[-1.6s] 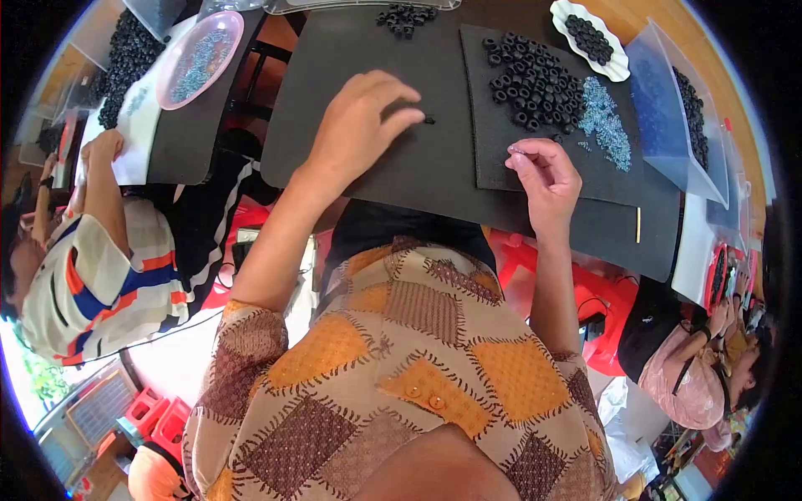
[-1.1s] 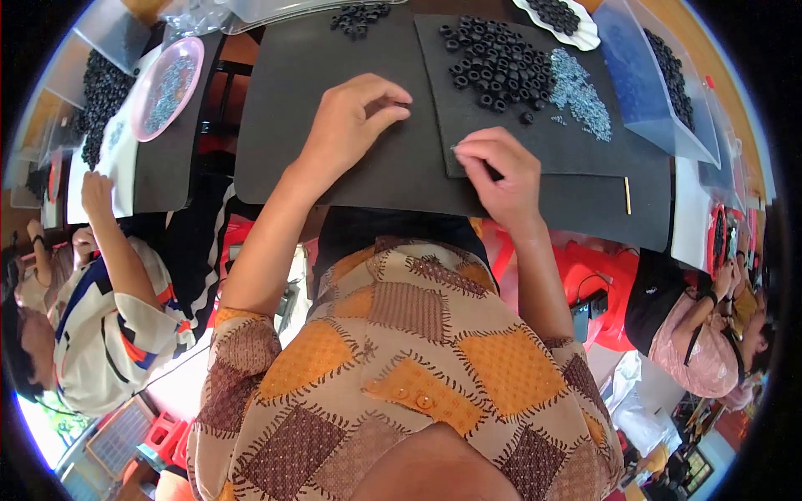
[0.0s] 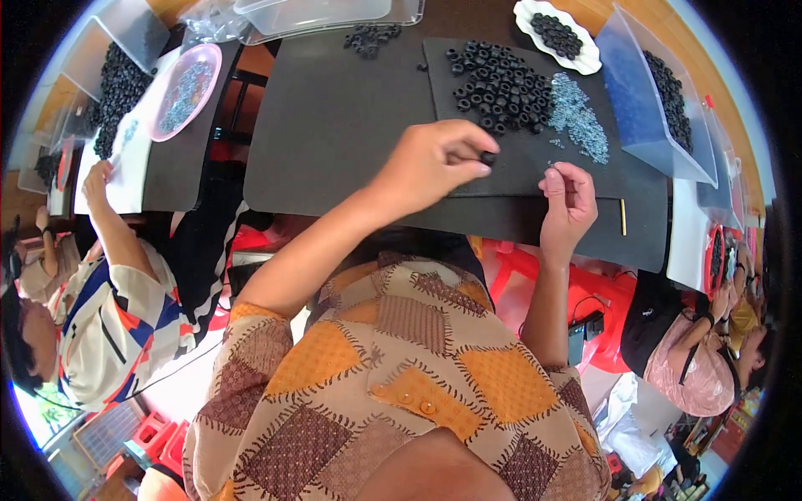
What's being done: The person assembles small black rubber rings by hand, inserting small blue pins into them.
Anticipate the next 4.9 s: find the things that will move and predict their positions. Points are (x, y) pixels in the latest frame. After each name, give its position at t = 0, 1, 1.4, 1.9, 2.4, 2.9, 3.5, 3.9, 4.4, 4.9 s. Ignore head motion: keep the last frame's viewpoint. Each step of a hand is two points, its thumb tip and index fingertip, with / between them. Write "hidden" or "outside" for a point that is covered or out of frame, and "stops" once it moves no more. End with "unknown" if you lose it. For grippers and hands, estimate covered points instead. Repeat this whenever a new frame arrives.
black rubber ring: (487, 158) (406, 152) (393, 148) (361, 129) (354, 122) (369, 134) (385, 137) (388, 140) (391, 144) (381, 148)
small blue pin: (550, 164) (417, 152) hidden hidden hidden hidden hidden hidden hidden hidden
small black plug: (421, 68) (421, 68) (421, 68) (421, 68) (406, 97) (389, 133) (396, 136) (398, 138) hidden hidden
left hand: (481, 172)/(487, 152) (406, 166)/(410, 142) (398, 161)/(396, 140) (360, 140)/(362, 120) (346, 133)/(356, 109) (364, 145)/(371, 122) (382, 150)/(385, 124) (389, 152)/(392, 129) (390, 155)/(393, 135) (382, 158)/(387, 138)
right hand: (555, 171)/(556, 167) (426, 156)/(427, 146) (409, 148)/(407, 137) (428, 69)/(428, 56) (410, 70)/(409, 59) (399, 140)/(393, 124) (410, 142)/(406, 129) (410, 143)/(410, 132) (409, 150)/(408, 141) (392, 155)/(397, 148)

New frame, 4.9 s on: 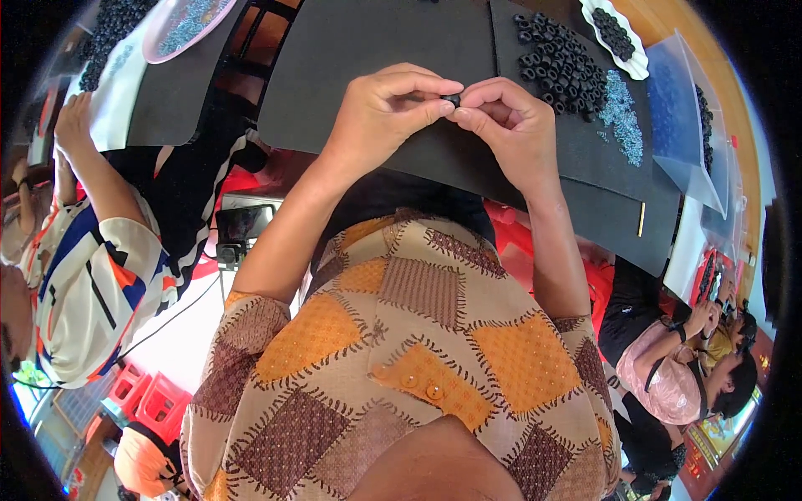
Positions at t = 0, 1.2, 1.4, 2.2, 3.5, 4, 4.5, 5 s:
black rubber ring: (450, 100) hidden hidden hidden (437, 99) (436, 86) (482, 116) (494, 147)
left hand: (445, 111)/(455, 91) (404, 105)/(408, 80) (415, 102)/(420, 78) (422, 110)/(418, 90) (432, 109)/(429, 93) (434, 105)/(433, 86) (466, 111)/(473, 129) (478, 139)/(487, 142)
right hand: (456, 110)/(463, 104) (421, 105)/(428, 102) (427, 99)/(430, 94) (375, 25)/outside outside (478, 14)/outside (473, 129)/(476, 102) (492, 167)/(496, 131)

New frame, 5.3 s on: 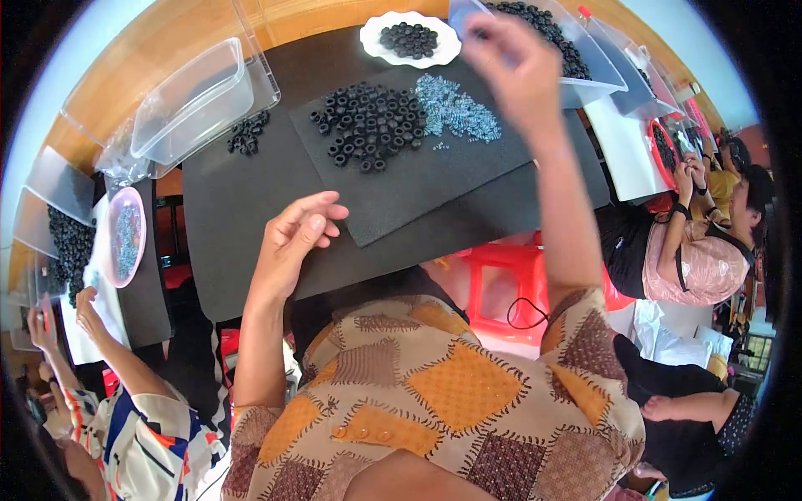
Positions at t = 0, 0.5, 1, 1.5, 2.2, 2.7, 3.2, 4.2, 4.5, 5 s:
black rubber ring: hidden hidden (369, 166) (324, 193) (308, 215) (320, 217) (317, 224) (250, 218) (273, 224) (288, 228)
small blue pin: hidden hidden hidden (432, 145) (314, 211) (318, 218) hidden hidden hidden hidden
left hand: (320, 215)/(334, 198) (301, 208)/(306, 236) (372, 176)/(369, 156) (308, 202)/(319, 177) (298, 227)/(299, 203) (318, 230)/(312, 209) (315, 233)/(317, 215) (244, 232)/(242, 210) (268, 238)/(265, 216) (289, 241)/(282, 221)
right hand: (467, 47)/(467, 30) (464, 143)/(463, 134) (457, 149)/(453, 137) (440, 149)/(434, 142) (326, 212)/(321, 205) (325, 221)/(320, 214) (323, 227)/(320, 211) (271, 174)/(264, 164) (295, 227)/(284, 212) (303, 232)/(297, 221)

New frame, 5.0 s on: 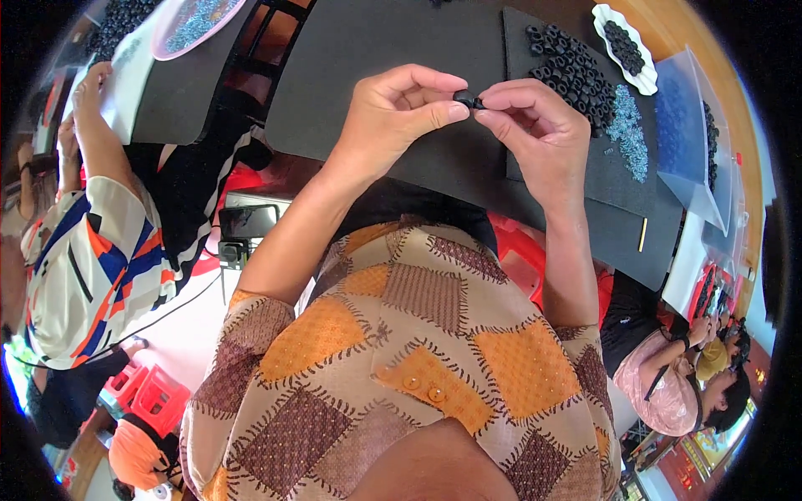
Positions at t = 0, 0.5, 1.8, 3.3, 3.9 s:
black rubber ring: (464, 99) (467, 103) (448, 102) (452, 107) (487, 119)
left hand: (457, 112)/(460, 88) (457, 112)/(462, 90) (447, 108)/(448, 87) (440, 113)/(441, 97) (469, 117)/(472, 111)
right hand: (481, 116)/(485, 101) (485, 116)/(489, 103) (450, 109)/(458, 91) (442, 7)/outside (480, 134)/(478, 95)

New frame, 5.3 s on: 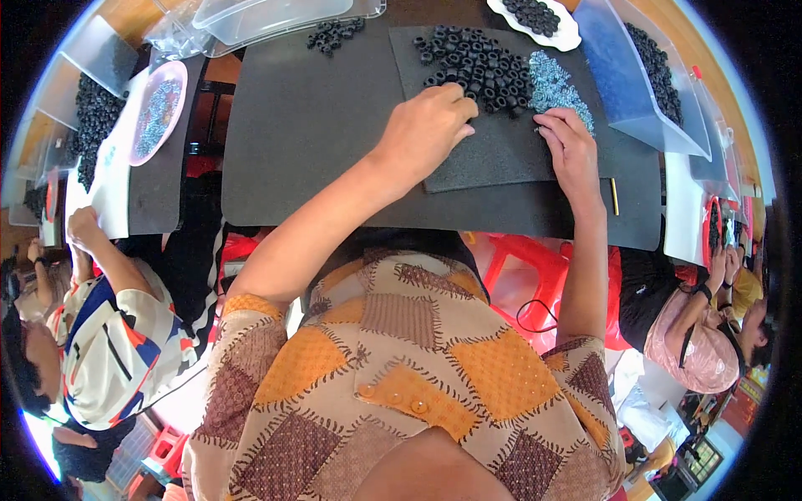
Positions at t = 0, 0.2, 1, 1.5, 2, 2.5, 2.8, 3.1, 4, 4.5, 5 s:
black rubber ring: hidden hidden (372, 134) (360, 137) (370, 144) (340, 138) (309, 122) (303, 127) (322, 134) (329, 139) (329, 145)
small blue pin: hidden hidden (410, 136) (379, 133) (371, 142) hidden hidden hidden hidden hidden hidden
small black plug: hidden hidden hidden hidden hidden hidden hidden (327, 43) (345, 131) (344, 136) (340, 143)
left hand: (468, 133)/(468, 115) (456, 134)/(457, 119) (357, 145)/(368, 116) (340, 142)/(355, 121) (359, 156)/(364, 134) (332, 147)/(338, 129) (295, 132)/(302, 115) (293, 138)/(296, 122) (312, 146)/(310, 128) (331, 156)/(317, 132) (330, 160)/(322, 136)
right hand: (544, 128)/(541, 120) (548, 131)/(547, 126) (418, 143)/(415, 135) (390, 140)/(388, 129) (382, 145)/(375, 135) (353, 138)/(348, 128) (357, 49)/(356, 41) (333, 46)/(328, 37) (351, 139)/(346, 124) (350, 146)/(347, 132) (348, 152)/(347, 141)

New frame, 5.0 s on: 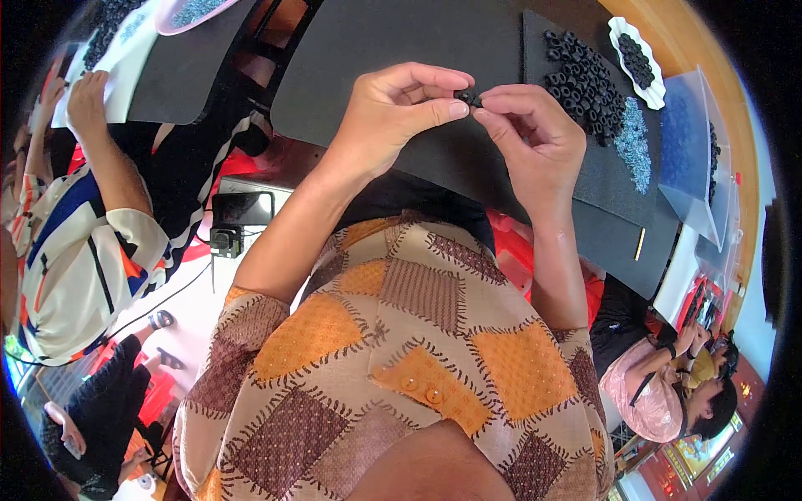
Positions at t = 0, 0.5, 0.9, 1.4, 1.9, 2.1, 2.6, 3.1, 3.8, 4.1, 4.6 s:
black rubber ring: (465, 98) (463, 97) (465, 100) (455, 97) (447, 105) (449, 106) (454, 89) (462, 91) (455, 99) (452, 99) (444, 112)
left hand: (459, 113)/(462, 84) (453, 106)/(458, 80) (454, 106)/(460, 88) (446, 104)/(455, 86) (441, 108)/(450, 91) (438, 111)/(447, 96) (445, 97)/(449, 77) (438, 95)/(449, 76) (445, 107)/(446, 87) (443, 105)/(448, 86) (443, 115)/(445, 94)
right hand: (480, 114)/(488, 104) (474, 113)/(478, 103) (474, 113)/(478, 105) (459, 108)/(469, 99) (448, 114)/(460, 102) (450, 116)/(461, 103) (461, 110)/(466, 94) (474, 106)/(476, 94) (463, 114)/(467, 103) (454, 113)/(465, 103) (450, 119)/(456, 105)

